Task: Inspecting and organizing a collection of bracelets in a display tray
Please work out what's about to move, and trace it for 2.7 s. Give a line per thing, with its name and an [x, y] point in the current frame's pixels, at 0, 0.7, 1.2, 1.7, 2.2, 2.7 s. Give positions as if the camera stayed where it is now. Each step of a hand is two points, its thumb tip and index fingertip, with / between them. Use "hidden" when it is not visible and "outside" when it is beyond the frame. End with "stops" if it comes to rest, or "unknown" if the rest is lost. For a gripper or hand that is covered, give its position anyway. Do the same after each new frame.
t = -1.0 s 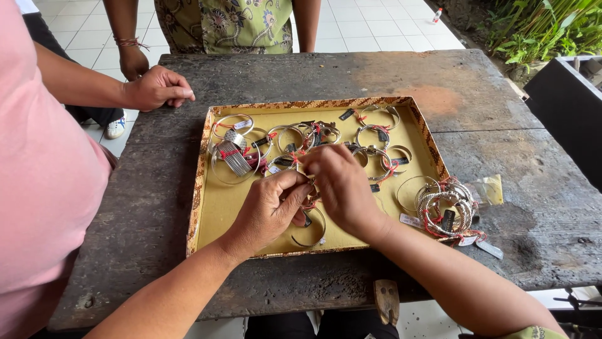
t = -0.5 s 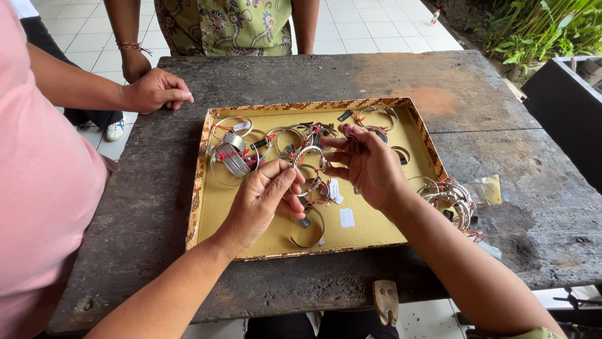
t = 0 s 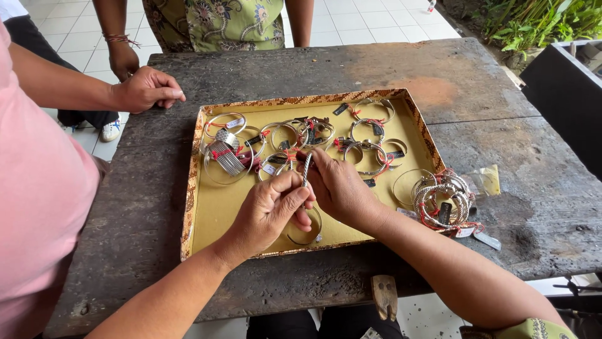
twisted silver bracelet with tags: [306, 170] [298, 163] [284, 156] [295, 165] [301, 171] [287, 157]
dark red polishing cloth: [335, 147] [317, 169] [322, 139] [312, 158] [314, 149] [317, 141]
left hand: [307, 189]/[311, 199] [287, 172]/[300, 181] [270, 158]/[286, 167] [292, 174]/[302, 184] [299, 184]/[306, 194] [270, 156]/[285, 161]
right hand: [303, 167]/[302, 165] [305, 157]/[297, 164] [326, 146]/[320, 137] [304, 167]/[308, 157] [305, 169]/[307, 162] [323, 142]/[327, 133]

